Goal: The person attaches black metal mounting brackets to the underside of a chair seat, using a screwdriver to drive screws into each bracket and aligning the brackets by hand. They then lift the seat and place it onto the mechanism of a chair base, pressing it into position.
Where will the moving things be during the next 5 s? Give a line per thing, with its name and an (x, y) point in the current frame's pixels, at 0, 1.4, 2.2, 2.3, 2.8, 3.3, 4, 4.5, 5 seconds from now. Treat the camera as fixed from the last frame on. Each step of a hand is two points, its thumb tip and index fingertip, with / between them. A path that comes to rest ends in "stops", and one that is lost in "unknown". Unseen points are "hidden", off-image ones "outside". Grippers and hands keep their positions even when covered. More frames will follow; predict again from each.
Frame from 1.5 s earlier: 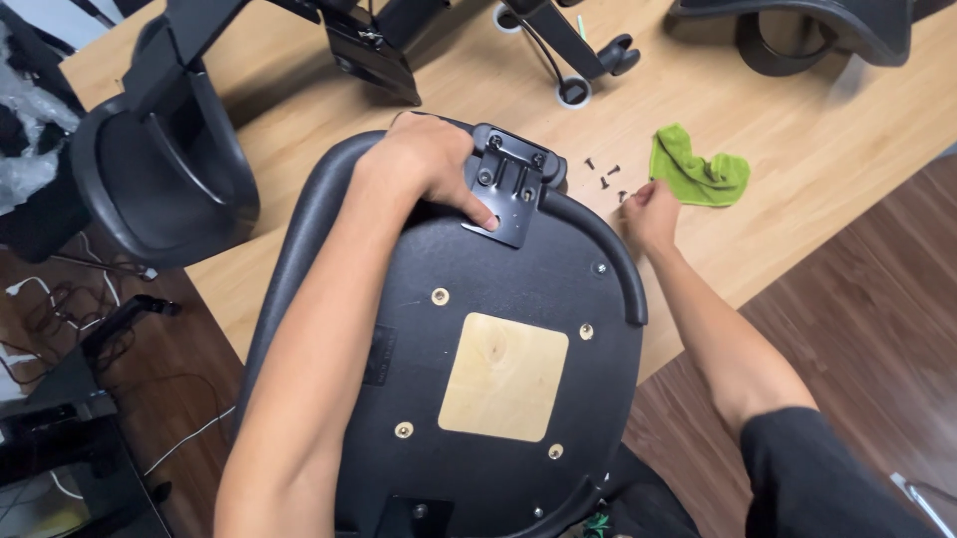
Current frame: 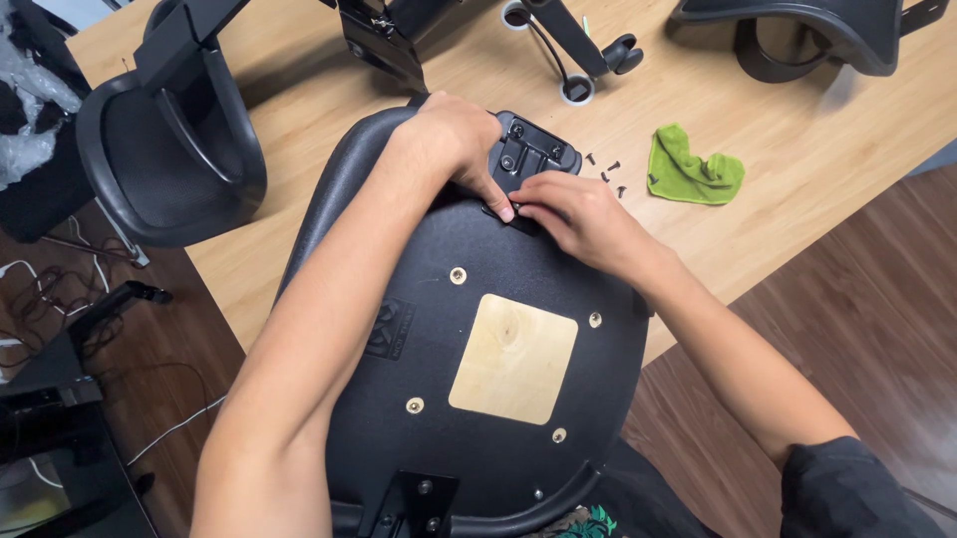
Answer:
small black screw: (621, 191) (621, 191) (621, 191) (621, 191) (624, 189) (626, 187) (561, 168) (535, 177) (544, 186)
left hand: (502, 230)/(465, 161) (492, 229)/(508, 112) (492, 230)/(507, 116) (493, 230)/(506, 118) (495, 230)/(506, 115) (501, 235)/(511, 114) (497, 234)/(508, 112) (495, 234)/(493, 128) (503, 239)/(499, 124)
right hand: (525, 214)/(518, 198) (513, 214)/(529, 204) (529, 216)/(533, 216) (527, 214)/(519, 190) (579, 166)/(572, 158) (622, 195)/(625, 178) (569, 178)/(562, 156) (553, 196)/(536, 181) (554, 196)/(549, 180)

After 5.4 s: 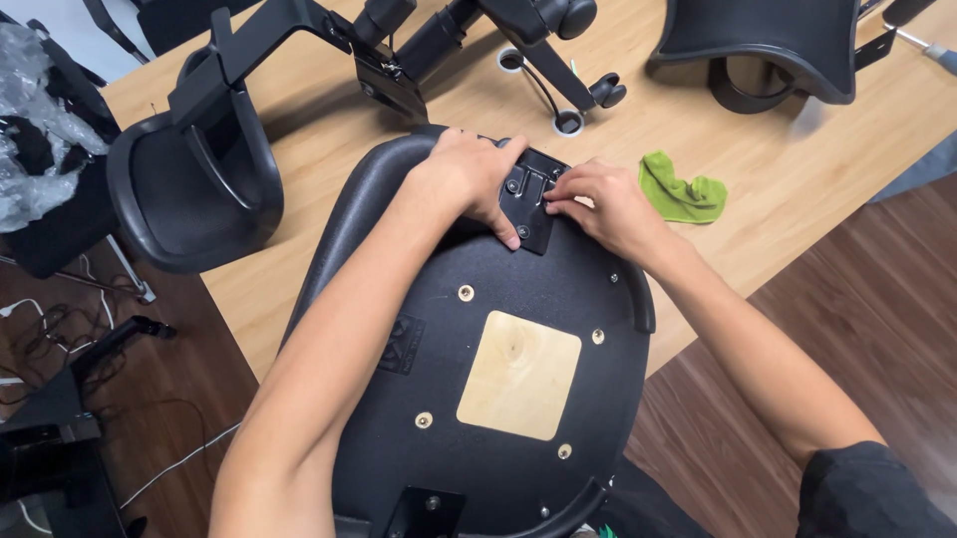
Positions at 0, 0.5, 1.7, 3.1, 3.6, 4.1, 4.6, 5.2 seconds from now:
black chair seat with wooden patch: (465, 347) (467, 346) (461, 346) (452, 346) stops
black metal mounting bracket: (531, 199) (531, 197) (523, 198) (517, 196) (515, 199) (517, 202) (508, 200) (505, 200)
left hand: (510, 253)/(513, 151) (511, 251)/(509, 147) (505, 253)/(493, 160) (499, 248)/(485, 163) (497, 251)/(479, 168) (499, 253)/(480, 170) (492, 251)/(474, 168) (489, 252)/(471, 167)
right hand: (551, 214)/(550, 199) (543, 200)/(562, 192) (543, 210)/(539, 192) (542, 207)/(537, 196) (648, 181)/(636, 178) (599, 301)/(602, 287) (610, 293)/(623, 267) (614, 307)/(643, 282)

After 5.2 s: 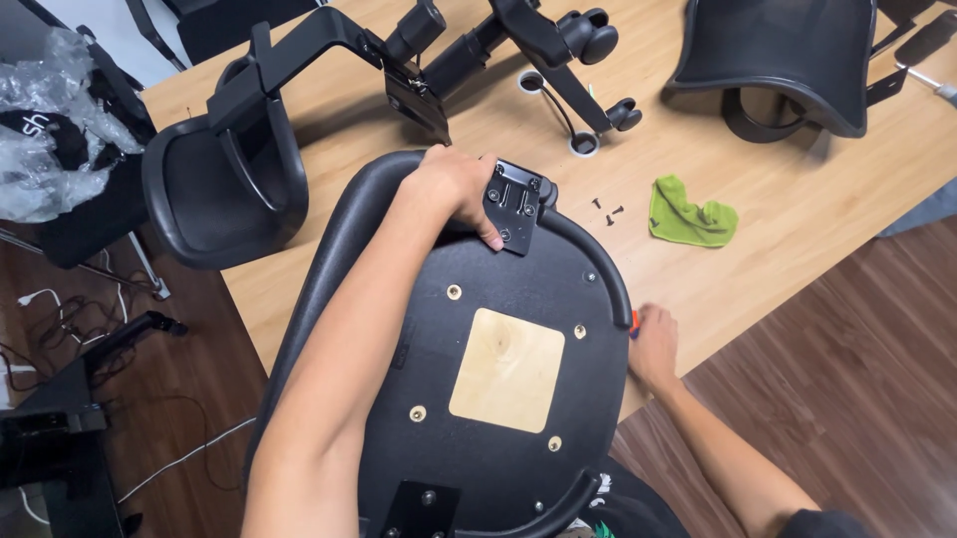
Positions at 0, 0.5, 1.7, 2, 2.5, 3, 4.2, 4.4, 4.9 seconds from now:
black chair seat with wooden patch: (447, 348) (446, 348) (469, 336) (466, 337) (463, 344) stops
black metal mounting bracket: (511, 206) (509, 204) (525, 191) (523, 189) (529, 196) (531, 202) (534, 200) (529, 204) (526, 202)
orange and blue screwdriver: (634, 321) (637, 205) (579, 166) (599, 167) (579, 152) (579, 153) (558, 136) (555, 137) (548, 133)
left hand: (493, 254)/(480, 174) (492, 252)/(474, 166) (492, 230)/(476, 166) (496, 229)/(462, 179) (508, 230)/(477, 191) (512, 232)/(483, 195) (514, 207)/(489, 183) (497, 162)/(490, 166) (495, 165)/(486, 171)
right hand: (615, 321)/(644, 297) (617, 224)/(622, 223) (556, 179)/(572, 206) (593, 189)/(600, 195) (602, 165)/(591, 134) (601, 165)/(587, 136) (549, 110)/(554, 77) (560, 114)/(561, 76) (556, 104)/(551, 67)

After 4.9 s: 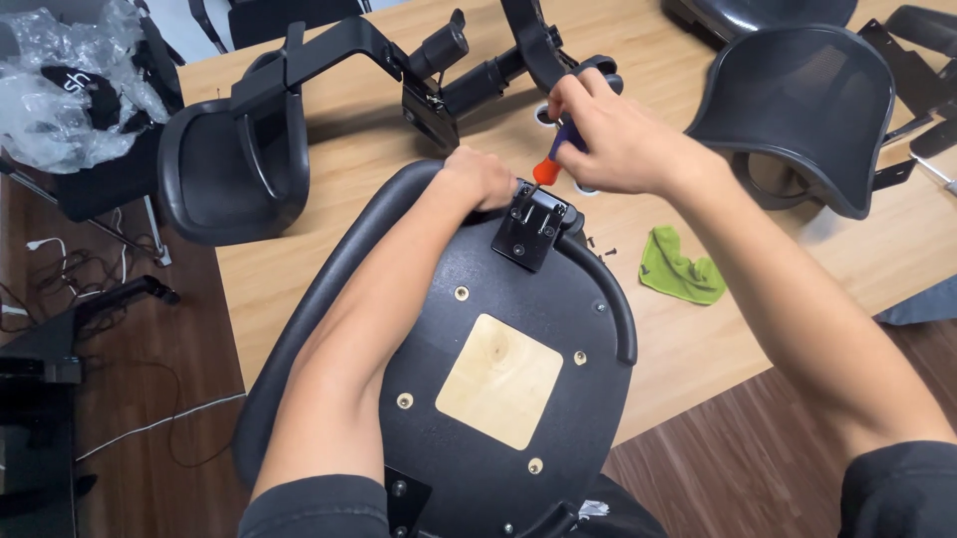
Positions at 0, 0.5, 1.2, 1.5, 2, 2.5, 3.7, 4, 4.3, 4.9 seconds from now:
orange and blue screwdriver: (550, 164) (564, 172) (577, 175) (568, 177) (557, 167) (557, 168) (575, 185) (575, 196) (578, 196) (576, 189)
left hand: (503, 187)/(495, 192) (520, 187)/(498, 191) (519, 173)/(505, 174) (489, 186)/(475, 185) (488, 183)/(481, 190) (494, 183)/(484, 188) (504, 184)/(499, 187) stops
right hand: (561, 139)/(561, 104) (573, 151)/(582, 124) (576, 145)/(592, 139) (587, 171)/(587, 135) (564, 140)/(590, 128) (558, 131)/(579, 125) (585, 168)/(603, 141) (571, 164)/(592, 160) (587, 187)/(592, 157) (580, 178)/(594, 153)

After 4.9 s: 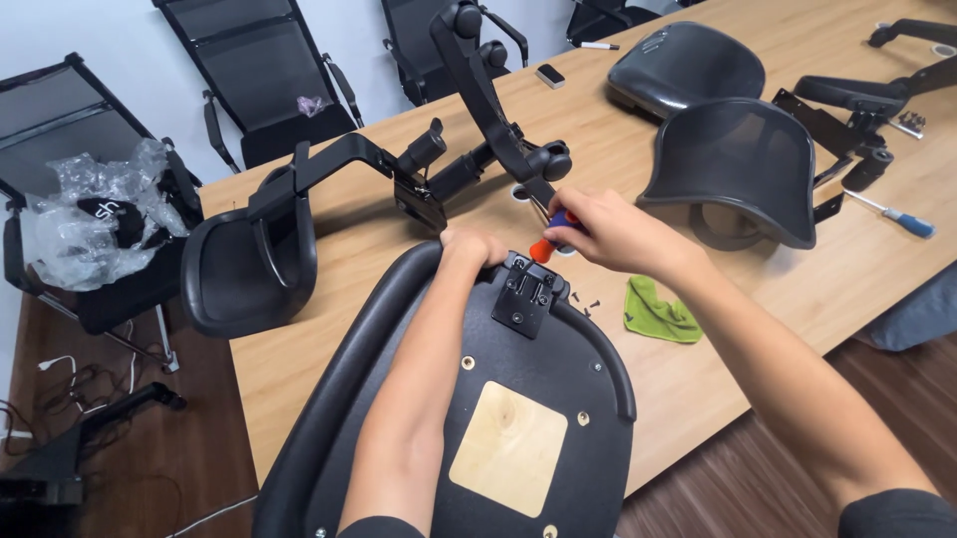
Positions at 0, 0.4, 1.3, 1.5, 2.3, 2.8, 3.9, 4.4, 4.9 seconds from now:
orange and blue screwdriver: (547, 244) (544, 248) (584, 238) (588, 258) (586, 262) (580, 257) stops
right hand: (549, 235)/(557, 214) (549, 249)/(557, 217) (584, 218)/(609, 207) (586, 240)/(607, 228) (583, 245)/(600, 234) (576, 243)/(588, 232) (583, 239)/(582, 226) (573, 232)/(581, 223) (566, 229)/(578, 220)

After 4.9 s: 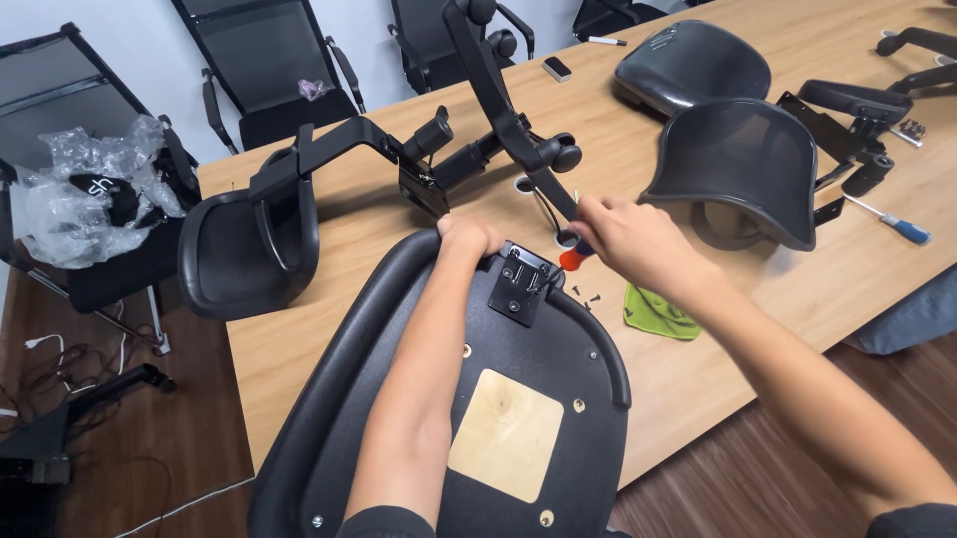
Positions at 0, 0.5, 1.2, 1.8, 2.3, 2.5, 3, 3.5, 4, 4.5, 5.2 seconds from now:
orange and blue screwdriver: (576, 256) (575, 249) (578, 244) (574, 244) (558, 258) (555, 259) (552, 256) (550, 256) (550, 256) (548, 258) (545, 267)
right hand: (570, 228)/(583, 219) (574, 229)/(588, 213) (579, 222)/(607, 207) (575, 217)/(594, 213) (567, 225)/(576, 223) (561, 227)/(572, 226) (554, 227)/(570, 224) (552, 226)/(567, 224) (551, 226)/(566, 224) (549, 231)/(564, 229) (543, 257)/(573, 240)

